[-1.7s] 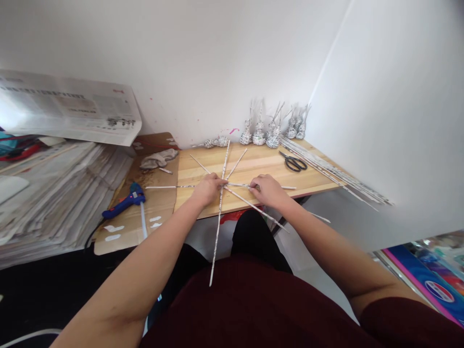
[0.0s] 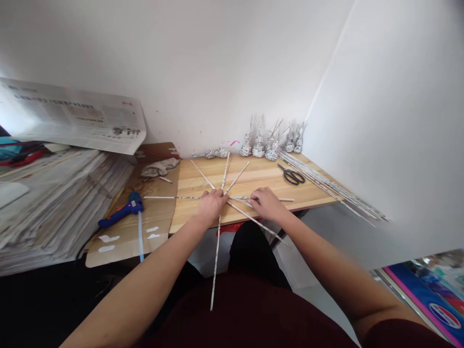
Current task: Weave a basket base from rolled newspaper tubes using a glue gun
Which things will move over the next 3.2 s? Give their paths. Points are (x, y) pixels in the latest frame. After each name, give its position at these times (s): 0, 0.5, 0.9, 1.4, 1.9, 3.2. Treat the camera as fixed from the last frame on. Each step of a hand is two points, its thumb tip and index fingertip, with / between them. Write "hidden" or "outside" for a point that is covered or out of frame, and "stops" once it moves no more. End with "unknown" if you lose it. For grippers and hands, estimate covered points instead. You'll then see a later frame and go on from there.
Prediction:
star-shaped newspaper tube basket base: (223, 197) (222, 195) (220, 192) (219, 187) (220, 188) (225, 183)
left hand: (223, 202)/(227, 200) (221, 203)/(229, 197) (222, 197)/(226, 194) (219, 187)/(224, 186) (220, 192)/(224, 189) (224, 186)/(229, 186)
right hand: (248, 200)/(251, 204) (217, 178)/(220, 181) (211, 180)/(212, 184) (225, 171)/(221, 172) (229, 186)/(227, 188) (231, 177)/(229, 179)

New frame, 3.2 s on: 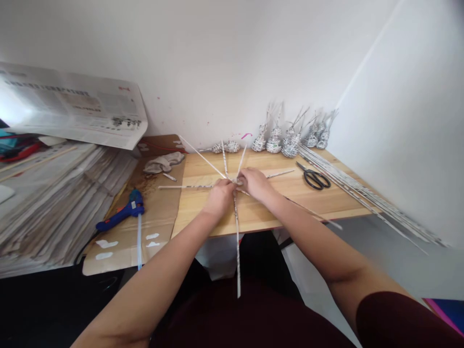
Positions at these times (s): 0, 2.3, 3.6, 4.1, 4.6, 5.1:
right hand: (242, 178)/(240, 180) (239, 187)/(237, 188) stops

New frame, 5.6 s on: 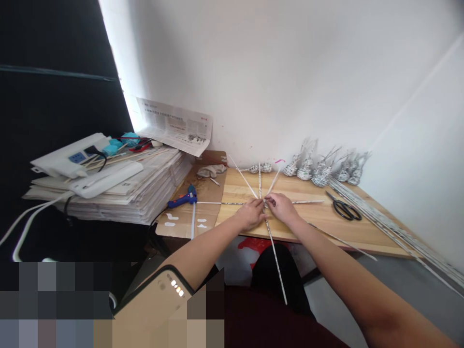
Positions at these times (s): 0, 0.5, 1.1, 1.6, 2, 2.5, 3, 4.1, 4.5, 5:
left hand: (268, 216)/(266, 203) (271, 217)/(265, 208) (268, 211)/(264, 202) (266, 211)/(261, 199) (266, 211)/(261, 199) (263, 208)/(259, 196) (251, 196)/(255, 194) (259, 203)/(260, 203) stops
right hand: (269, 202)/(265, 200) (262, 194)/(263, 197) (255, 189)/(256, 192) (266, 194)/(264, 195) stops

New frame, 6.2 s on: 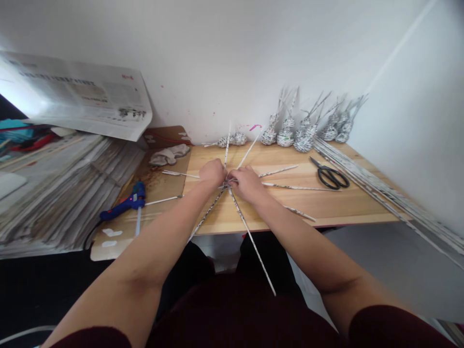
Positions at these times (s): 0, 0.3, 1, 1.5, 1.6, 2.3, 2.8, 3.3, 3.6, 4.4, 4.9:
left hand: (223, 172)/(222, 173) (224, 171)/(222, 170) (224, 182)/(226, 181) (223, 187)/(227, 187) (225, 186)/(227, 187) (223, 188)/(225, 190) (219, 188)/(226, 187) (223, 186)/(224, 185) (223, 184)/(224, 184) stops

